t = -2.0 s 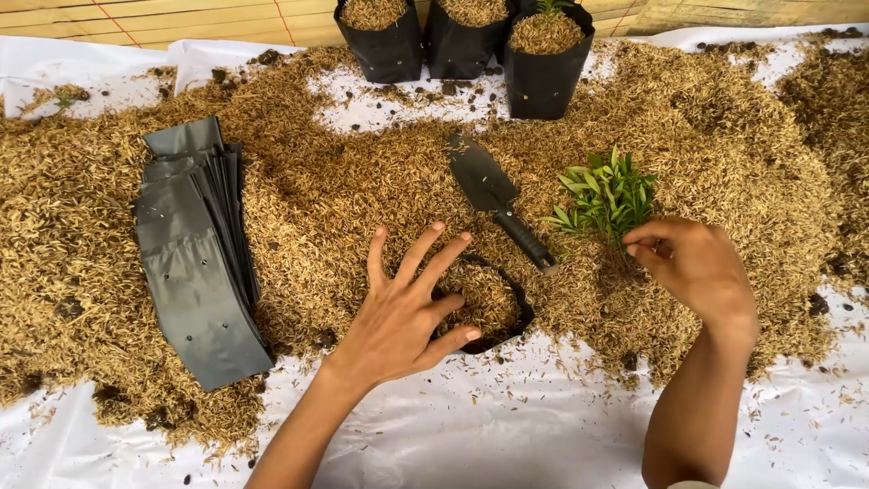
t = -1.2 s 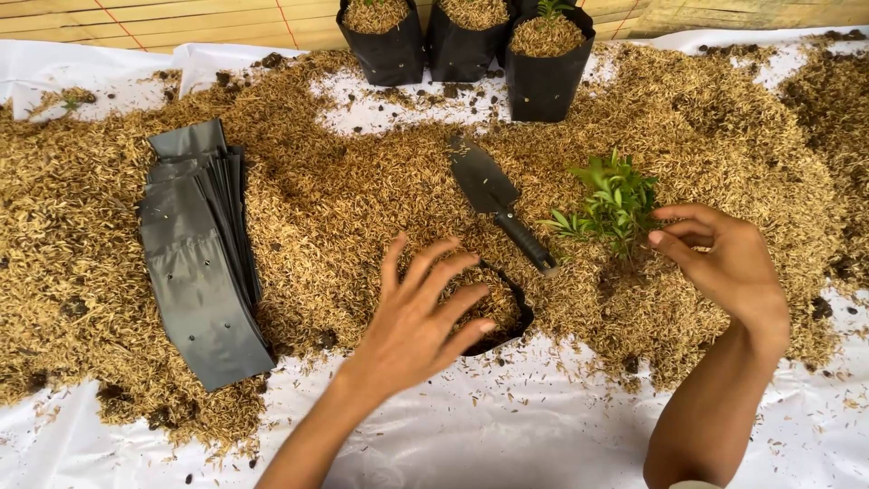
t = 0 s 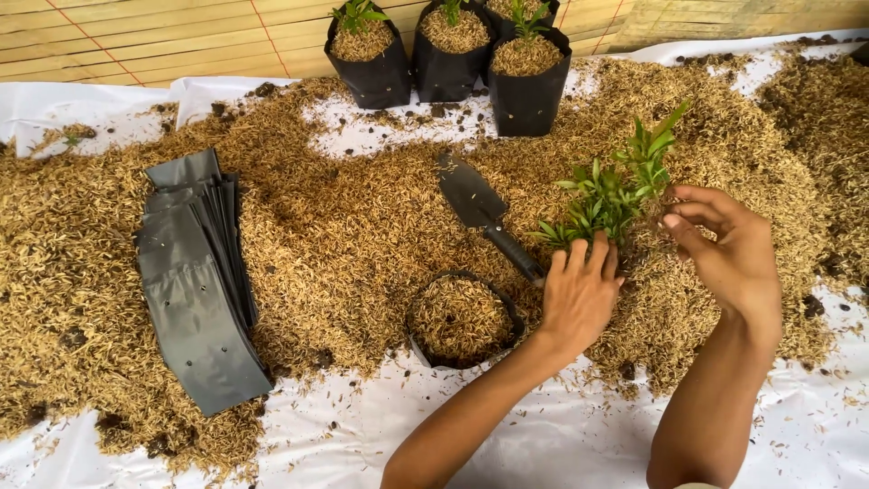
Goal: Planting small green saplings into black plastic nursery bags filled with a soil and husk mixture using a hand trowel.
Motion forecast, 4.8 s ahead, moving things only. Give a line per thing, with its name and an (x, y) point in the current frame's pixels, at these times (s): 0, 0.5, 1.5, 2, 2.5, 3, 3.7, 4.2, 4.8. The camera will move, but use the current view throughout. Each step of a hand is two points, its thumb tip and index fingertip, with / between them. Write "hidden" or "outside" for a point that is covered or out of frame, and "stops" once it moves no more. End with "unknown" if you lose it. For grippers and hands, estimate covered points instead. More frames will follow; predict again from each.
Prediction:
small green sapling: (652, 156) (645, 166) (652, 159) (628, 175) (743, 148) (616, 213) (462, 317) (454, 315) (446, 314)
left hand: (621, 277)/(604, 247) (645, 234)/(640, 202) (622, 236)/(632, 207) (613, 213)/(617, 199) (579, 245)/(591, 192) (513, 268)/(526, 241) (412, 339)/(418, 321) (423, 326)/(432, 307) (433, 323)/(440, 303)
right hand: (671, 226)/(672, 190) (662, 229)/(672, 183) (670, 226)/(674, 202) (656, 230)/(657, 207) (694, 223)/(694, 200) (551, 263)/(550, 249) (467, 318)/(461, 318) (469, 323)/(466, 324) (484, 335)/(476, 303)

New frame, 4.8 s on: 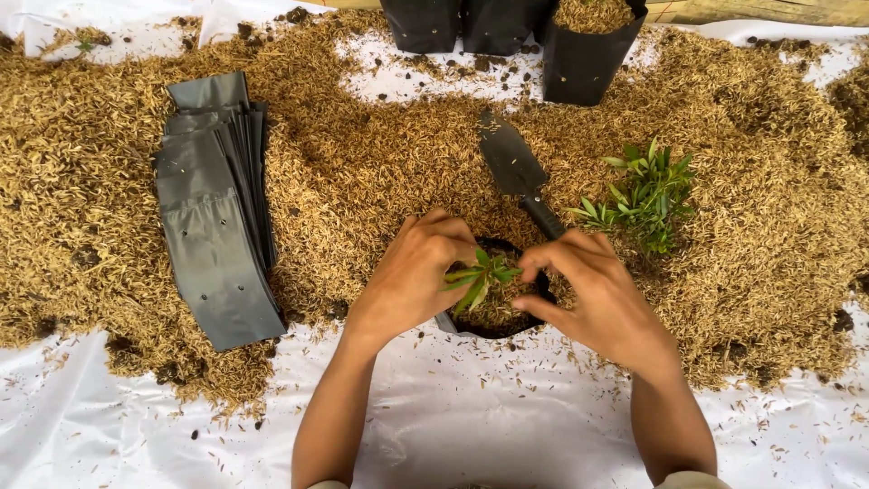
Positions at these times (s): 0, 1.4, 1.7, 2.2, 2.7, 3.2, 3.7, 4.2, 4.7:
dark hand trowel: (524, 181) (524, 181) (524, 181) (524, 181) (524, 181) (524, 181) (524, 181) (524, 181) (547, 178)
small green sapling: (485, 276) (517, 283) (517, 281) (513, 280) (500, 282) (491, 279) (509, 290) stops
left hand: (472, 283)/(481, 263) (450, 280)/(468, 268) (460, 278)/(472, 275) (482, 297)/(484, 277) (485, 289)/(484, 279) (481, 287)/(483, 273) (464, 284)/(477, 254) (466, 261)/(467, 233) (459, 258)/(461, 233)
right hand: (523, 302)/(521, 268) (505, 283)/(494, 268) (507, 282)/(499, 259) (508, 279)/(499, 251) (496, 283)/(496, 251) (508, 284)/(503, 247) (513, 283)/(500, 219) (561, 230)/(570, 210) (583, 216)/(584, 185)

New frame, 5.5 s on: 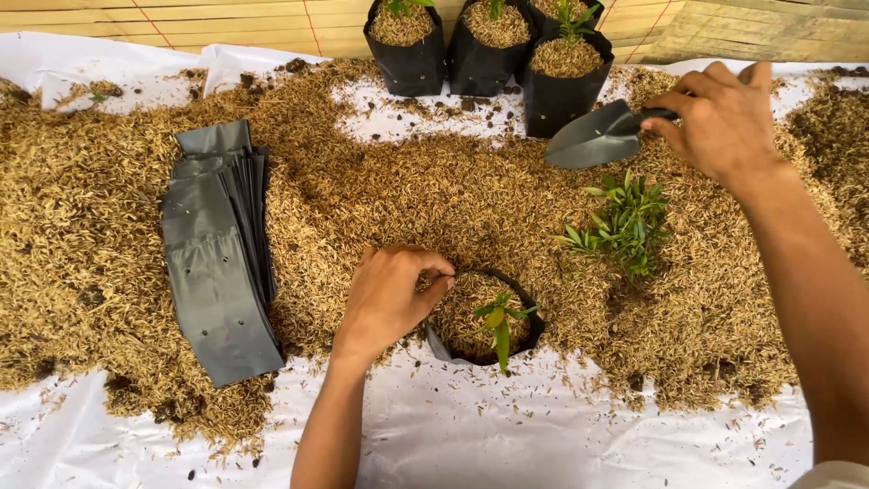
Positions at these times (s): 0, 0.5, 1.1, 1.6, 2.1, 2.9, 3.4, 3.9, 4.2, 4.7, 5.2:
dark hand trowel: (618, 130) (559, 156) (569, 154) (583, 220) (566, 258) (590, 144) (550, 161) (554, 153) (570, 163) (538, 234) (568, 199)
left hand: (448, 283)/(451, 273) (439, 285)/(453, 277) (438, 281)/(450, 273) (432, 276)/(445, 270) (432, 276)/(445, 269) (430, 277)/(444, 273) (432, 277)/(445, 272) (436, 279)/(446, 271) (431, 278)/(446, 273) (431, 274)/(442, 267) (446, 288)/(448, 273)
right hand: (649, 118)/(655, 97) (581, 152)/(584, 139) (591, 154)/(599, 137) (613, 214)/(617, 193) (590, 247)/(607, 218) (611, 127)/(632, 108) (570, 156)/(577, 141) (586, 146)/(590, 136) (601, 157)/(605, 147) (568, 220)/(568, 187) (595, 183)/(608, 148)

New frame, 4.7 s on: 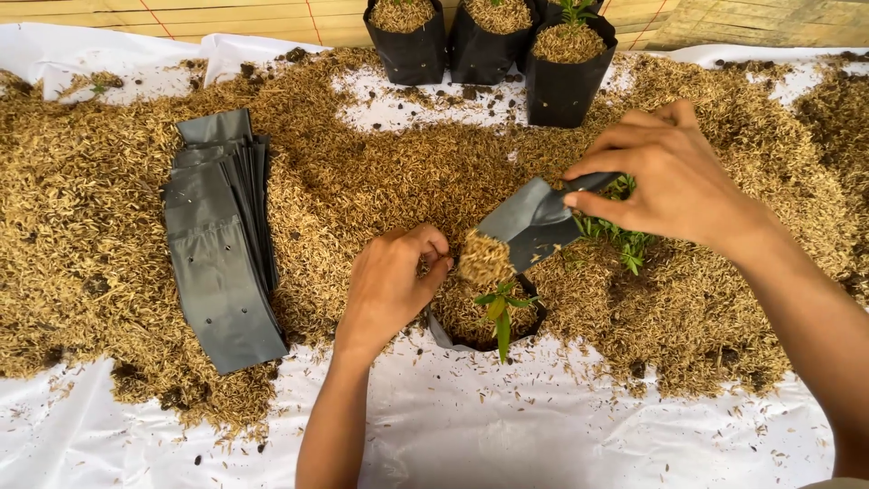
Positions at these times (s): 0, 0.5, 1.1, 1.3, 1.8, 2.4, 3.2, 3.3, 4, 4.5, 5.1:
dark hand trowel: (540, 217) (571, 181) (589, 119) (549, 143) (550, 150) (552, 180) (603, 245) (605, 258) (603, 276) (589, 204) (594, 168)
small green sapling: (501, 303) (501, 303) (501, 303) (501, 303) (501, 303) (501, 303) (501, 303) (501, 303) (501, 303) (517, 297) (494, 256)
left hand: (433, 260)/(444, 254) (449, 274)/(450, 259) (448, 271)/(442, 261) (446, 265)/(442, 262) (439, 267)/(446, 267) (437, 270)/(444, 268) (458, 287)/(482, 272) (466, 301)/(485, 278) (476, 314)/(479, 278) (491, 303)/(498, 282) (480, 286)/(486, 269)
right hand: (570, 206)/(570, 173) (597, 167)/(611, 132) (615, 115)/(627, 104) (567, 141)/(573, 127) (574, 144)/(579, 133) (585, 170)/(582, 151) (636, 239)/(644, 208) (642, 251)/(649, 221) (644, 269)/(665, 242) (631, 213)/(639, 202) (575, 219)/(562, 190)

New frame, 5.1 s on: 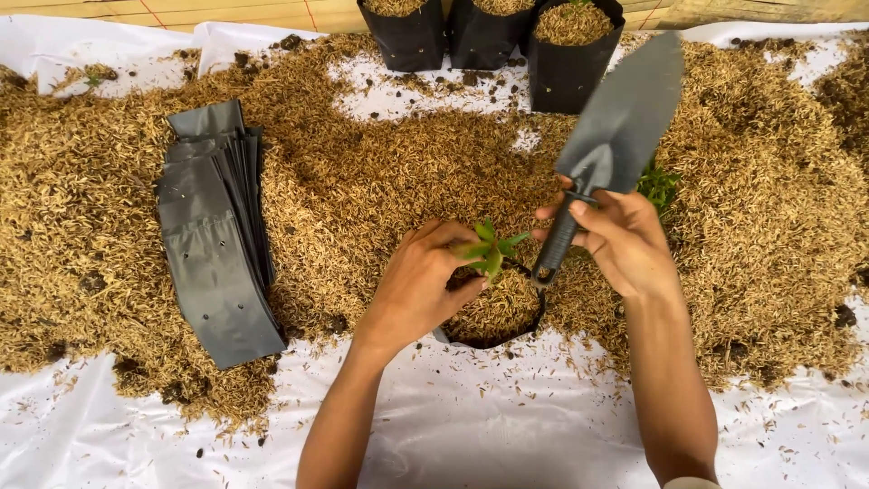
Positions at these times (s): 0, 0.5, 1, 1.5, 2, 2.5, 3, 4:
dark hand trowel: (600, 156) (616, 190) (605, 203) (611, 212) (571, 187) (503, 152) (598, 165) (595, 365)
left hand: (480, 282)/(486, 264) (482, 380)/(422, 244) (494, 342)/(426, 259) (497, 337)/(436, 253) stops
right hand: (580, 211)/(566, 180) (573, 240)/(577, 215) (551, 236)/(564, 239) (557, 231)/(564, 209) (522, 206)/(520, 192) (493, 194)/(477, 176) (562, 193)/(553, 181) (548, 320)/(544, 320)

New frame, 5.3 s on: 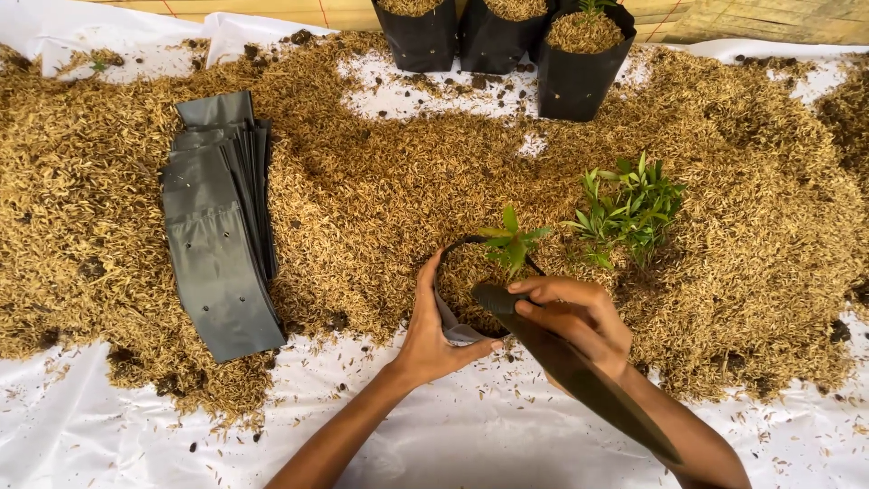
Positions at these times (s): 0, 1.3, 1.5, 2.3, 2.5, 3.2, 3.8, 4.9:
dark hand trowel: (559, 356) (580, 194) (574, 191) (646, 253) (633, 260) (599, 320) (679, 188) (592, 370)
small green sapling: (512, 243) (512, 243) (512, 243) (512, 243) (512, 243) (512, 243) (497, 274) (456, 249)
filled black nursery bag: (490, 288) (491, 295) (491, 294) (489, 293) (491, 293) (490, 293) (480, 294) (453, 283)
left hand: (500, 344)/(444, 251) (502, 350)/(451, 243) (502, 348)/(447, 241) (500, 347)/(448, 242) (501, 346)/(449, 241) (503, 349)/(450, 241) (497, 343)/(428, 248) (476, 324)/(390, 238)
right hand: (522, 312)/(517, 304) (538, 216)/(530, 199) (535, 214)/(526, 197) (603, 256)/(594, 240) (599, 265)/(591, 252) (547, 312)/(549, 288) (636, 249)/(659, 189) (630, 381)/(600, 368)

